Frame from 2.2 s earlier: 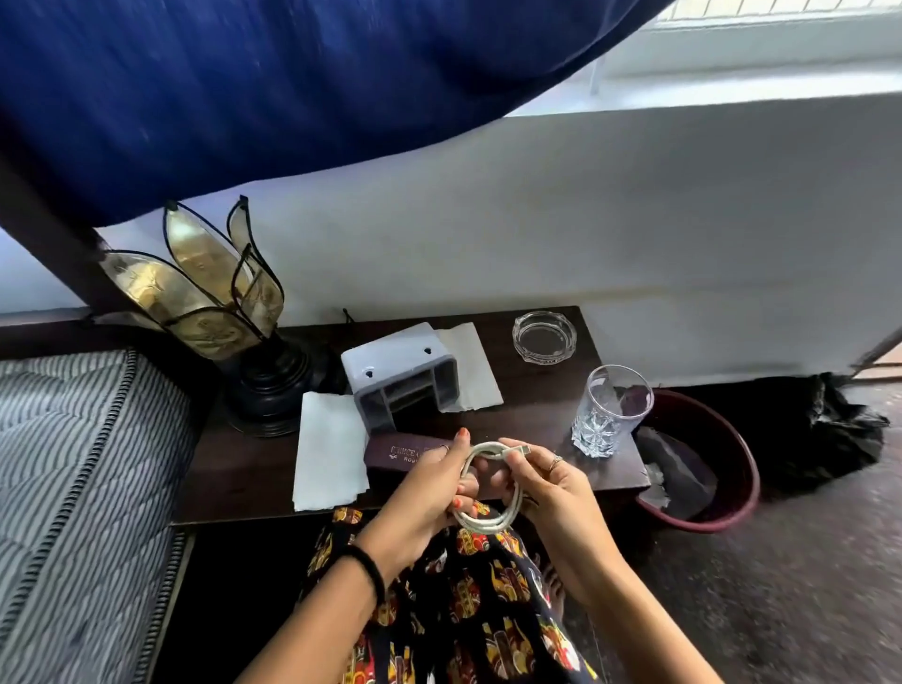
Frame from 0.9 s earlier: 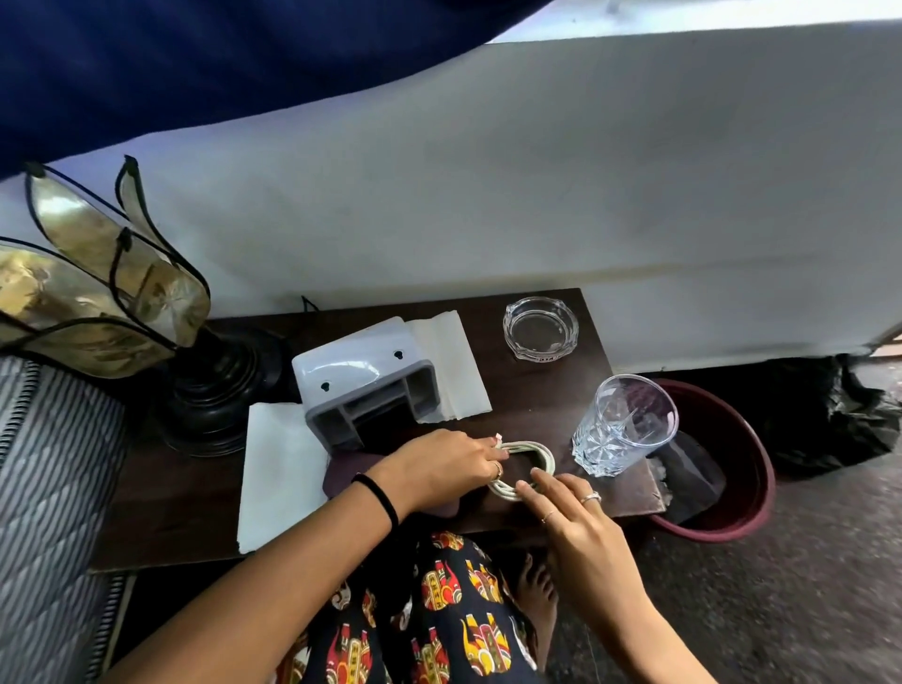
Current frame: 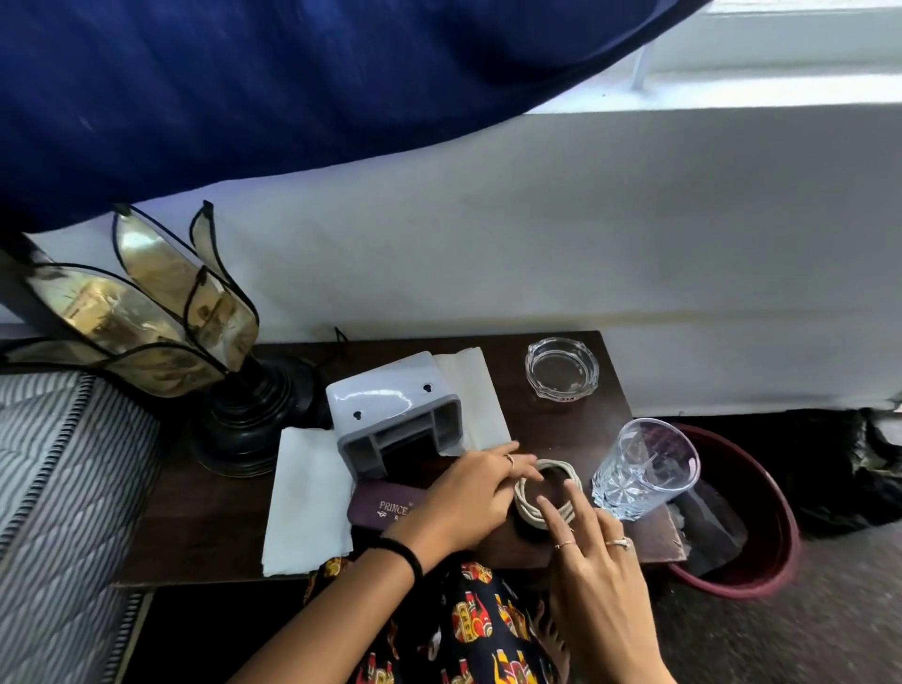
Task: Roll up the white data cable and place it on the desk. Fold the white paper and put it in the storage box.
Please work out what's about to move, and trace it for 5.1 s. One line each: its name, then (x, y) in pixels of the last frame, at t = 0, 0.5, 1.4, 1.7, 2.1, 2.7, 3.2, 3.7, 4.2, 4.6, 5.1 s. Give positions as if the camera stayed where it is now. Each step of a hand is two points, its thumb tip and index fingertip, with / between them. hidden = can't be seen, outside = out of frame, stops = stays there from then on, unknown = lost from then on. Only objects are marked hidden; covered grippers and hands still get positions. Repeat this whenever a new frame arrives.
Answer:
grey plastic storage box: (395, 415) (395, 415) (400, 408) (410, 395) (411, 349) (410, 345) stops
white paper napkin: (475, 398) (475, 398) (468, 394) (455, 393) (455, 393) (455, 393) (483, 392) (494, 364) (447, 491) (433, 607) outside
left hand: (505, 474)/(543, 467) (367, 452)/(329, 386) (376, 448)/(338, 371) (381, 417)/(347, 349) (381, 342)/(369, 336) (370, 328)/(360, 332) (478, 414)/(467, 404) (476, 370)/(468, 381) (430, 410)/(418, 385) (390, 481)/(379, 432) (336, 539)/(361, 555)
right hand: (565, 570)/(546, 504) (492, 435)/(498, 406) (489, 427)/(497, 373) (464, 405)/(455, 384) (455, 338)/(457, 366) (487, 322)/(491, 357) (515, 422)/(521, 415) (523, 378)/(516, 374) (509, 435)/(489, 425) (524, 494)/(518, 453) (554, 522)/(557, 541)

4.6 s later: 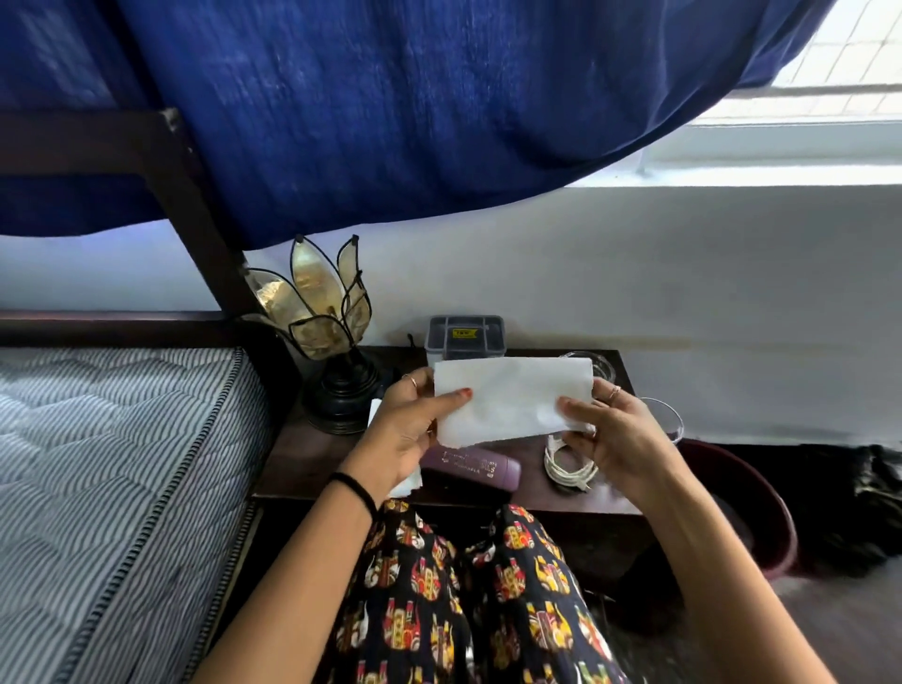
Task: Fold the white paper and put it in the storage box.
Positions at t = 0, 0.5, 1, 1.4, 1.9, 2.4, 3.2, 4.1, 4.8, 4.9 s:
white paper napkin: (513, 399) (513, 412) (490, 415) (483, 375) (503, 293) (497, 313) stops
white paper napkin: (395, 458) (395, 458) (395, 458) (395, 458) (395, 458) (393, 443) (395, 406) (476, 409) (481, 411) (474, 405)
left hand: (472, 394)/(464, 370) (453, 399)/(474, 390) (458, 431)/(474, 419) (463, 413)/(474, 389) (433, 414)/(430, 391) (379, 425)/(369, 404) (378, 397)/(375, 387) (442, 424)/(436, 396) (417, 388)/(452, 414) (438, 414)/(445, 412)
right hand: (554, 403)/(551, 379) (571, 408)/(572, 396) (573, 360)/(552, 364) (487, 380)/(486, 384) (502, 299)/(509, 303) (484, 324)/(517, 321) (443, 392)/(442, 385) (525, 404)/(517, 386) (538, 373)/(527, 376) (525, 352)/(507, 362)

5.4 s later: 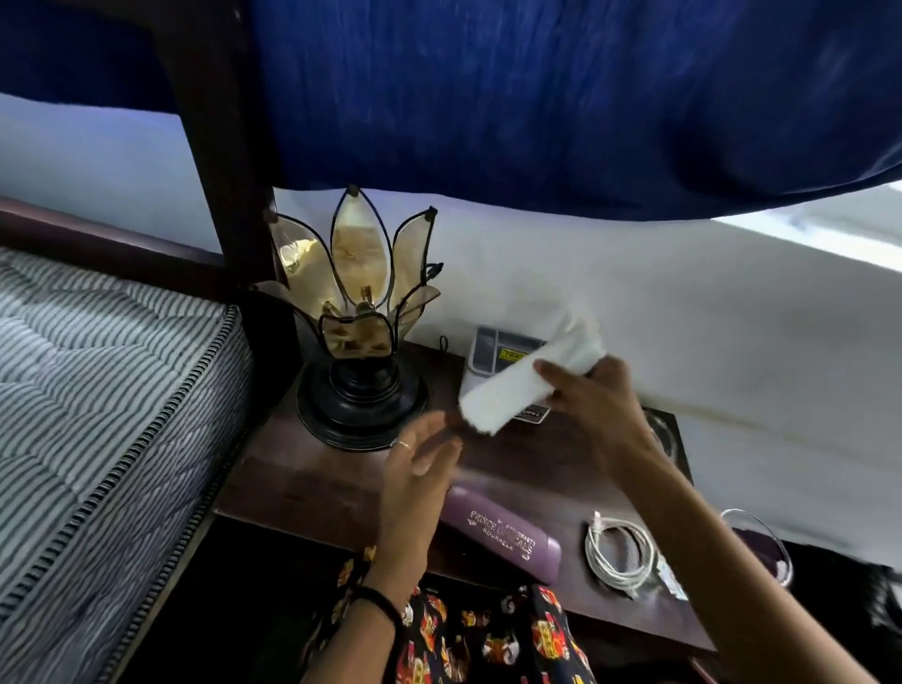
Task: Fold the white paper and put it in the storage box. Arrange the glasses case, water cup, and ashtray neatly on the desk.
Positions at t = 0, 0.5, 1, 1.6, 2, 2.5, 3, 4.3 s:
white paper napkin: (531, 377) (520, 313) (492, 330) stops
purple glasses case: (500, 532) (500, 532) (500, 532) (500, 532) (500, 530) (512, 449) stops
left hand: (460, 441)/(451, 413) (425, 459)/(418, 433) (424, 465)/(421, 434) (431, 480)/(428, 456) (453, 498)/(445, 483) (488, 442)/(461, 417) (490, 448)/(456, 419) (547, 555)/(521, 491)
right hand: (539, 367)/(541, 363) (530, 302)/(553, 287) (496, 323)/(510, 283) (549, 549)/(564, 508) (539, 581)/(550, 536) (550, 472)/(563, 437) (544, 462)/(555, 432) (713, 570)/(734, 496)

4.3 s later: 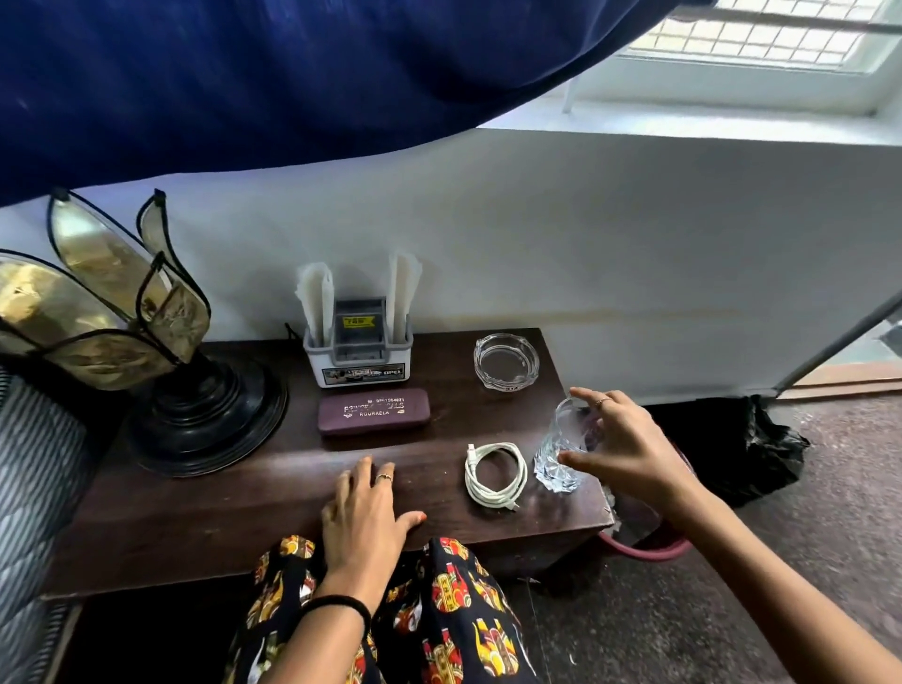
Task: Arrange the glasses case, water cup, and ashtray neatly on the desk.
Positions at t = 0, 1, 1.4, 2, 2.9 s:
coiled white data cable: (496, 475) (496, 475) (496, 475) (496, 475) (475, 425)
clear drinking glass: (569, 446) (509, 337) stops
right hand: (559, 461)/(569, 387) (493, 336)/(509, 288) (493, 336)/(513, 291) (505, 464)/(532, 444) (490, 431)/(508, 413)

